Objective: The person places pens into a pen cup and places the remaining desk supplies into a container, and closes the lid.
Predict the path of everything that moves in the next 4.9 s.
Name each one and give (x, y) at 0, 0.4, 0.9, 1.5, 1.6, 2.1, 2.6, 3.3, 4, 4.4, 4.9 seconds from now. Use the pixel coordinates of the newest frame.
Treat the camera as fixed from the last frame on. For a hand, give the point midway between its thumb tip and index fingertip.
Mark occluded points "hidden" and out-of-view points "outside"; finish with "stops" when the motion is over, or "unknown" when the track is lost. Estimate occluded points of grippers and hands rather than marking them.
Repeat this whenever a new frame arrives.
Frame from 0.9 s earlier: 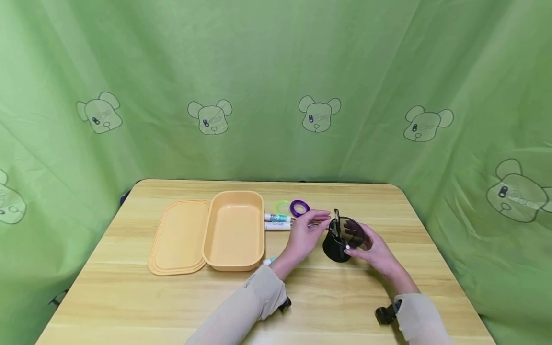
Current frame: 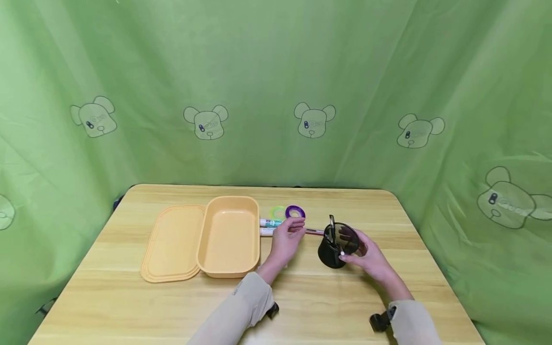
red pencil with eraser: (314, 233) (314, 233) (314, 233) (314, 233) (314, 233) (314, 233) (303, 233) stops
left hand: (319, 223) (311, 226) (309, 227) (313, 229) (313, 228) (317, 230) (314, 228) (314, 231) stops

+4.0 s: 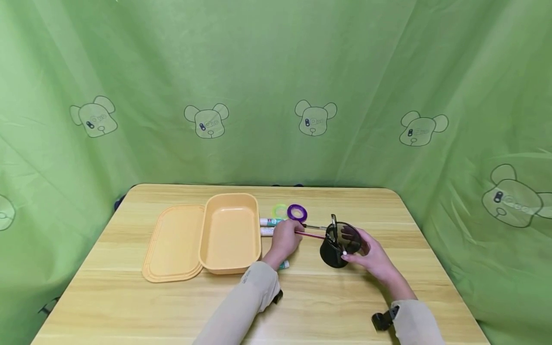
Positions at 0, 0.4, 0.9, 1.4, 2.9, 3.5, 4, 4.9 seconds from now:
red pencil with eraser: (304, 234) (304, 235) (304, 236) (304, 236) (309, 217) stops
left hand: (316, 232) (317, 234) (318, 234) (318, 234) (318, 217) (320, 215) (322, 215) (324, 220)

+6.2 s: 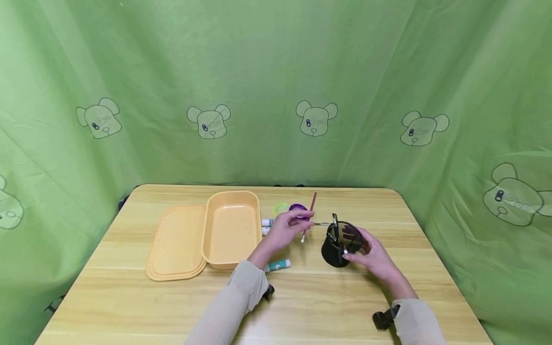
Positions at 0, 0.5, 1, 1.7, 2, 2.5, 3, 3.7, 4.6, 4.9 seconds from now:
red pencil with eraser: (309, 217) (308, 216) (307, 220) (305, 213) (304, 213) (303, 207) (309, 209) (315, 216) (322, 222) (323, 223)
left hand: (325, 219) (323, 219) (323, 220) (320, 213) (317, 206) (310, 198) (319, 202) (327, 209) (334, 218) (336, 219)

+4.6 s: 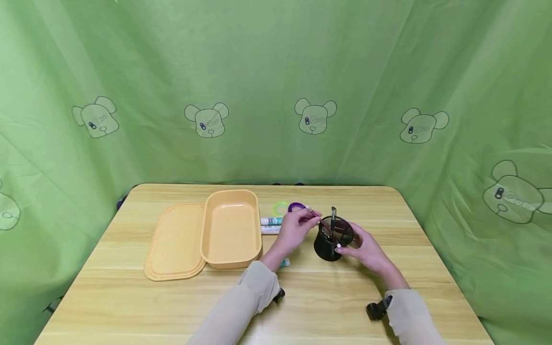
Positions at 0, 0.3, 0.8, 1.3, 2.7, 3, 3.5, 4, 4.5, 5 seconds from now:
black gel pen: (307, 223) (307, 223) (307, 223) (307, 223) (302, 224) (303, 224) (305, 219) (302, 212) (302, 211) (303, 204)
left hand: (333, 216) (335, 218) (329, 218) (313, 216) (308, 226) (309, 225) (309, 218) (309, 210) (309, 206) (306, 198)

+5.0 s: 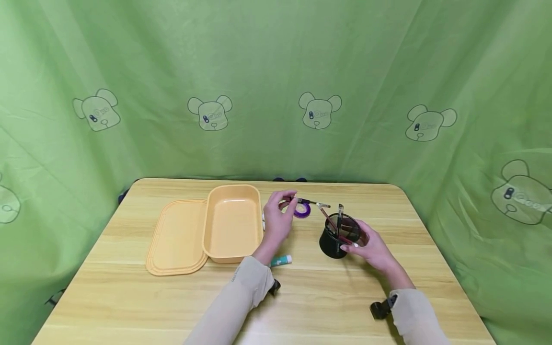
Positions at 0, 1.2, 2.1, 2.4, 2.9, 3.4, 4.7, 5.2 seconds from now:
black gel pen: (307, 201) (310, 189) (319, 198) (319, 199) (319, 201) (319, 202) (316, 211) (322, 216)
left hand: (309, 195) (300, 184) (308, 191) (309, 192) (309, 194) (309, 195) (315, 198) (326, 204)

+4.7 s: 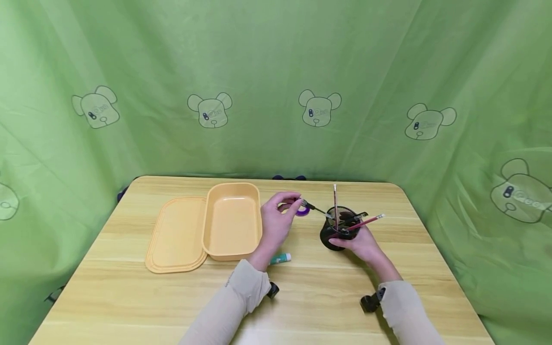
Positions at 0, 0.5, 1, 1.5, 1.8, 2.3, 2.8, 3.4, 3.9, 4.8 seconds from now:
black gel pen: (316, 209) (322, 214) (327, 218) (329, 219) (331, 220) (332, 221) (332, 222) (332, 222) hidden hidden
left hand: (315, 196) (326, 202) (332, 205) (337, 211) (340, 214) (340, 214) (341, 214) (337, 212) (302, 197) (223, 204)
right hand: (347, 225) (345, 226) (345, 227) (345, 226) (346, 226) (346, 226) (345, 225) (345, 225) (346, 224) (359, 231)

